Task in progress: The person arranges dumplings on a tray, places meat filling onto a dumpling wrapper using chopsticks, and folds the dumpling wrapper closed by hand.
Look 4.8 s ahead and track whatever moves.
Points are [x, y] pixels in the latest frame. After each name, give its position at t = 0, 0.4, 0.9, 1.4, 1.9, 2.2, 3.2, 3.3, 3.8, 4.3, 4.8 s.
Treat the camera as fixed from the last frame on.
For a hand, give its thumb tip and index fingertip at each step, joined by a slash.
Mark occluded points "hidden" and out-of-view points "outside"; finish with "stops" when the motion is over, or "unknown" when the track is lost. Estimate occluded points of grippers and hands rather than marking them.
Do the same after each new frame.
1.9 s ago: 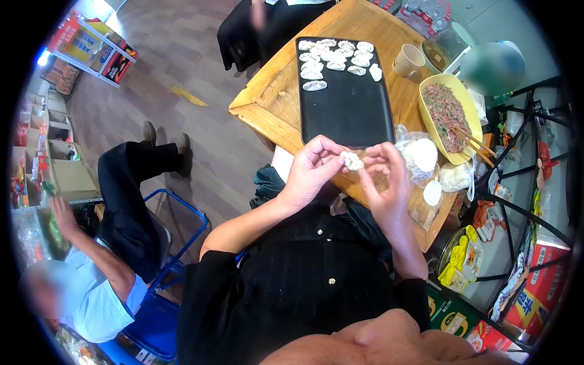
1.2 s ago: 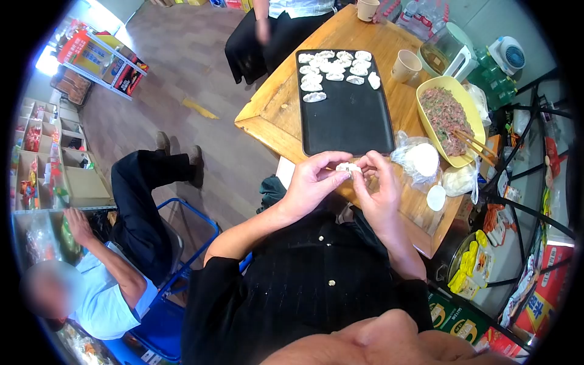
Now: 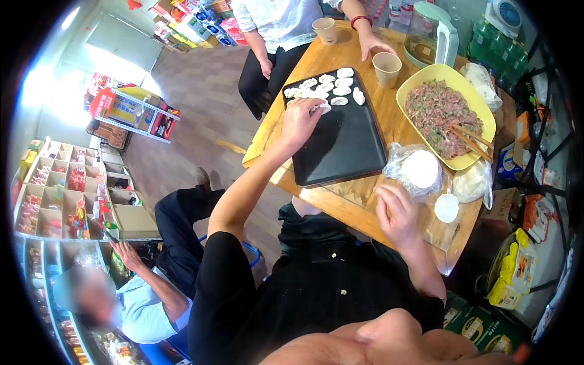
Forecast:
clear pitcher with green lid: [429, 36] [429, 36] [429, 36] [429, 36] [429, 36] [429, 36] [429, 36] [427, 36] [390, 12] [361, 14] [355, 13]
left hand: [323, 110]/[322, 103] [321, 116]/[322, 109] [322, 116]/[324, 109] [413, 176]/[419, 173] [413, 189]/[427, 179] [414, 186]/[426, 178] [387, 182]/[396, 178] [379, 179]/[388, 174] [357, 179]/[363, 176] [339, 169]/[342, 164] [338, 168]/[339, 160]
right hand: [381, 200]/[380, 188] [383, 198]/[380, 188] [381, 197]/[379, 188] [386, 241]/[384, 236] [400, 248]/[400, 242] [404, 243]/[401, 240] [450, 41]/[455, 46] [441, 35]/[444, 41] outside outside outside

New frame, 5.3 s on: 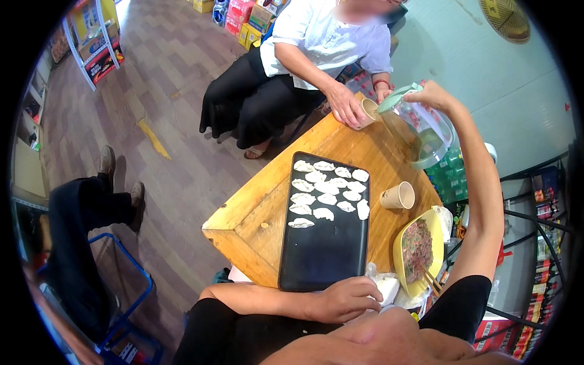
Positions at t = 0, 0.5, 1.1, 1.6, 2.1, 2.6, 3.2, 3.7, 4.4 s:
clear pitcher with green lid: [416, 127] [416, 126] [416, 132] [430, 171] [434, 183] stops
left hand: [365, 306]/[378, 308] [369, 307]/[378, 306] [365, 302]/[379, 304] [364, 297]/[379, 296] [373, 331]/[375, 326] [373, 322]/[375, 321] [383, 307]/[390, 304] [384, 303]/[392, 301] [386, 296]/[398, 287]
right hand: [408, 98]/[417, 101] [406, 96]/[417, 102] [419, 109]/[426, 113] [450, 179]/[449, 173] [473, 212]/[475, 202] [433, 339]/[436, 336] [367, 326]/[371, 319] [385, 325]/[389, 321] [397, 307]/[404, 301]

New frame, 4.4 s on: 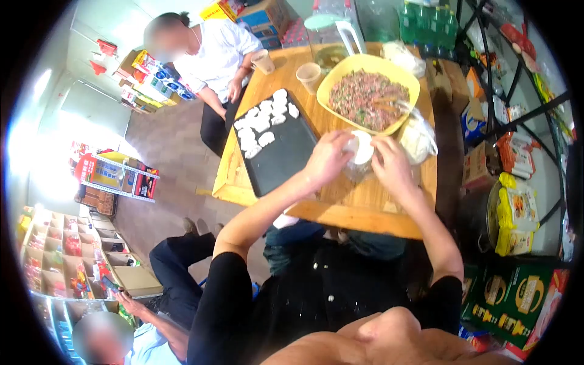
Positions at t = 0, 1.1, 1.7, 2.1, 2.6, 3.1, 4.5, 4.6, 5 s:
round white dumpling wrapper: [360, 147] [358, 148] [360, 148] [357, 148] [364, 157] [328, 184] [306, 204] [308, 207] [314, 205]
left hand: [349, 153]/[351, 136] [350, 160]/[354, 144] [348, 142]/[346, 130] [362, 165]/[361, 147] [352, 164]/[349, 146] [325, 200]/[324, 196] [304, 211]/[304, 209] [297, 211]/[297, 205] [304, 215]/[304, 209]
right hand: [375, 156]/[374, 144] [377, 160]/[374, 149] [377, 161]/[374, 150] [376, 164]/[376, 146] [370, 165]/[362, 156] [328, 196]/[323, 172] [305, 214]/[301, 189] [311, 210]/[305, 188] [320, 208]/[314, 187]

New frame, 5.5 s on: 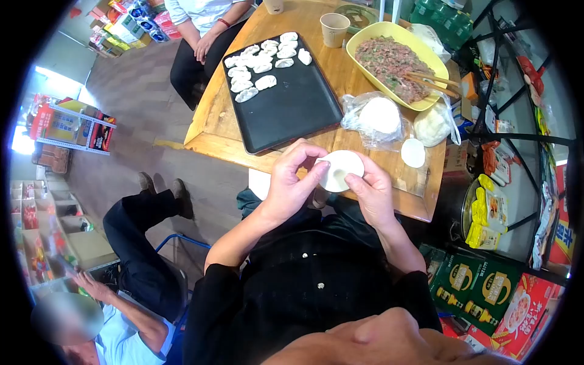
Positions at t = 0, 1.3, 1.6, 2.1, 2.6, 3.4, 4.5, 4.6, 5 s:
round white dumpling wrapper: [340, 171] [357, 179] [349, 179] [337, 181] [333, 194] [330, 146] [316, 147] [319, 147] [327, 164]
round white dumpling wrapper: hidden hidden hidden hidden hidden hidden [324, 146] [326, 146] [332, 166]
left hand: [324, 164]/[323, 159] [351, 182]/[348, 160] [346, 174]/[345, 159] [338, 169]/[340, 161] [337, 178]/[339, 168] [333, 129]/[336, 126] [311, 146]/[314, 150] [311, 149]/[315, 151] [324, 166]/[323, 168]
right hand: [348, 174]/[344, 152] [386, 168]/[371, 167] [379, 173]/[358, 158] [365, 181]/[346, 177] [366, 182]/[343, 182] [354, 134]/[343, 145] [333, 138]/[327, 147] [339, 141]/[329, 141] [332, 156]/[325, 160]

